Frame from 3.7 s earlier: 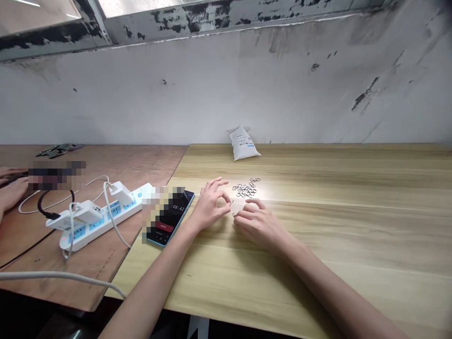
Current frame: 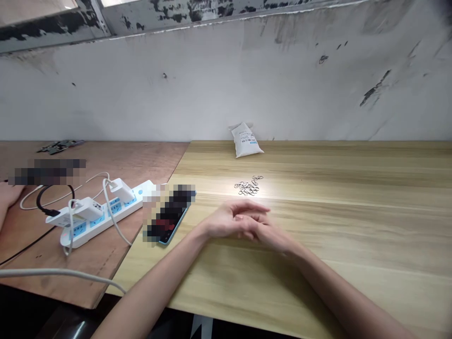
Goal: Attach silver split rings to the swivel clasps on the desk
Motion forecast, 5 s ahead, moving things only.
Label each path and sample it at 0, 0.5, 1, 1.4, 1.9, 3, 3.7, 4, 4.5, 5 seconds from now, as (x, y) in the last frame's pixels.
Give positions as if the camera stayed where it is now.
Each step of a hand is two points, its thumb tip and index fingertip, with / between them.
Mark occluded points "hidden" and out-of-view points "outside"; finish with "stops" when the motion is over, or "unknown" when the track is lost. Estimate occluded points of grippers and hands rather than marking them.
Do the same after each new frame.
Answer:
silver swivel clasp: hidden hidden (250, 200) (248, 202) (247, 200) (243, 198) (248, 199) (239, 213) (239, 216) hidden
left hand: (257, 224)/(266, 211) (248, 195)/(247, 196) (252, 203)/(249, 202) (247, 202)/(247, 205) (244, 200)/(245, 202) (242, 198)/(242, 200) (244, 200)/(245, 203) (236, 200)/(235, 204) (233, 203)/(234, 202) (227, 195)/(230, 196)
right hand: (239, 218)/(240, 233) (260, 193)/(261, 198) (253, 201)/(246, 199) (251, 202)/(249, 206) (251, 200)/(249, 203) (249, 206)/(255, 215) (252, 200)/(250, 204) (241, 212)/(237, 216) (245, 218)/(241, 218) (251, 219)/(250, 223)

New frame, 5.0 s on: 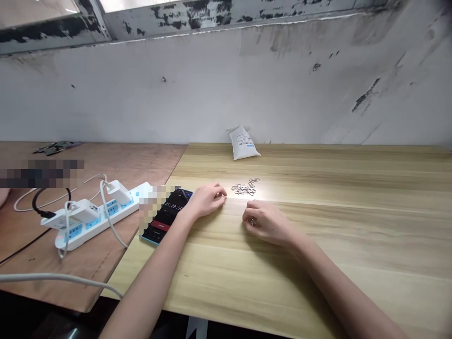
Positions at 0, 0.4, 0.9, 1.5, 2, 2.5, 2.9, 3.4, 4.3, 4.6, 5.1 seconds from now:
silver swivel clasp: hidden hidden (239, 202) (242, 205) (241, 208) (245, 210) (247, 201) (241, 201) (252, 204) (247, 212) hidden
left hand: (224, 197)/(227, 198) (233, 186)/(233, 191) (241, 200)/(245, 201) (240, 206)/(244, 208) (242, 208)/(241, 212) (240, 202)/(241, 204) (238, 203)/(240, 204) (238, 202)/(239, 203) (220, 198)/(220, 201) (219, 203)/(217, 204) (236, 188)/(236, 191)
right hand: (247, 220)/(247, 225) (247, 217)/(245, 222) (241, 208)/(237, 205) (244, 203)/(244, 212) (243, 207)/(242, 215) (244, 204)/(243, 215) (256, 192)/(250, 199) (243, 204)/(239, 203) (250, 205)/(246, 197) (250, 211)/(245, 209) (249, 210)/(247, 215)

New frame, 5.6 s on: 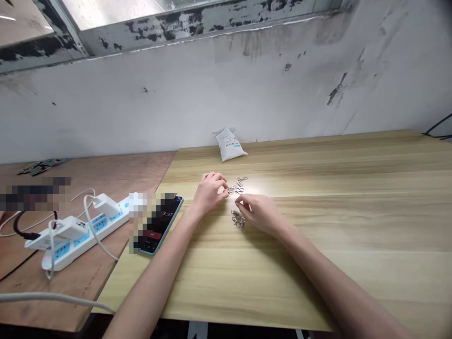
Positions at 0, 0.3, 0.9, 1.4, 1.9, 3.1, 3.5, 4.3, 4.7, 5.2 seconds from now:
silver swivel clasp: hidden hidden hidden hidden hidden (233, 188) (234, 193) (236, 198) (233, 199) (229, 198)
left hand: (227, 189)/(227, 192) (230, 197)/(232, 198) (225, 198)/(226, 200) (227, 196)/(227, 199) (228, 205)/(228, 208) (230, 190)/(230, 194) (231, 188)/(231, 191) (233, 198)/(235, 197) (230, 199)/(230, 203) (225, 196)/(226, 199)
right hand: (240, 204)/(237, 206) (234, 200)/(228, 193) (234, 205)/(232, 207) (232, 201)/(231, 208) (234, 206)/(228, 207) (243, 199)/(243, 206) (239, 198)/(237, 195) (238, 202)/(236, 204) (238, 201)/(233, 203) (237, 200)/(230, 198)

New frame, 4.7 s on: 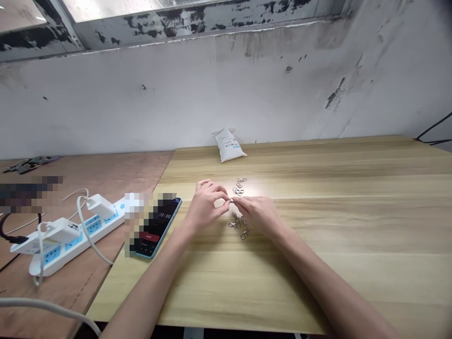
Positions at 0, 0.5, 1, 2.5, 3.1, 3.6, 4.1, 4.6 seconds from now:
silver swivel clasp: (232, 201) (228, 199) (230, 201) (232, 200) (235, 213) hidden hidden hidden
silver swivel clasp: hidden hidden hidden hidden hidden (243, 197) (238, 202) (232, 200)
left hand: (229, 200)/(229, 204) (224, 197)/(225, 200) (227, 198)/(228, 201) (228, 198)/(229, 201) (210, 203)/(208, 206) (209, 206)/(210, 208) (231, 204)/(232, 205) (231, 200)/(233, 200)
right hand: (237, 202)/(232, 204) (236, 202)/(229, 199) (234, 205)/(231, 197) (236, 201)/(234, 206) (237, 211)/(236, 213) (248, 200)/(243, 198) (241, 200)/(241, 203) (235, 203)/(234, 203)

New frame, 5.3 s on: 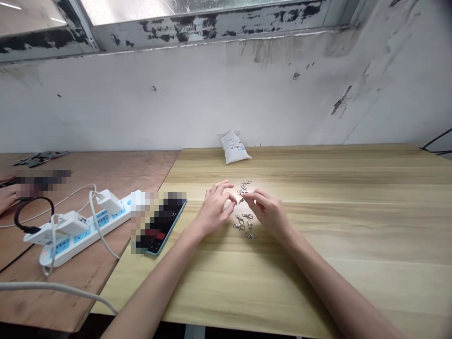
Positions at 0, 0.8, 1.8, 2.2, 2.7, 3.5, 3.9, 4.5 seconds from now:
silver swivel clasp: hidden hidden (243, 194) (238, 193) (232, 200) stops
left hand: (233, 202)/(236, 204) (231, 197)/(233, 199) (213, 203)/(216, 207) (219, 200)/(220, 201) (231, 200)/(233, 201) (230, 200)/(235, 198) (234, 203)/(237, 199) (236, 202)/(235, 199)
right hand: (246, 199)/(240, 200) (246, 199)/(245, 203) (247, 197)/(245, 195) (238, 193)/(238, 196) (232, 202)/(232, 204) (235, 200)/(232, 204) stops

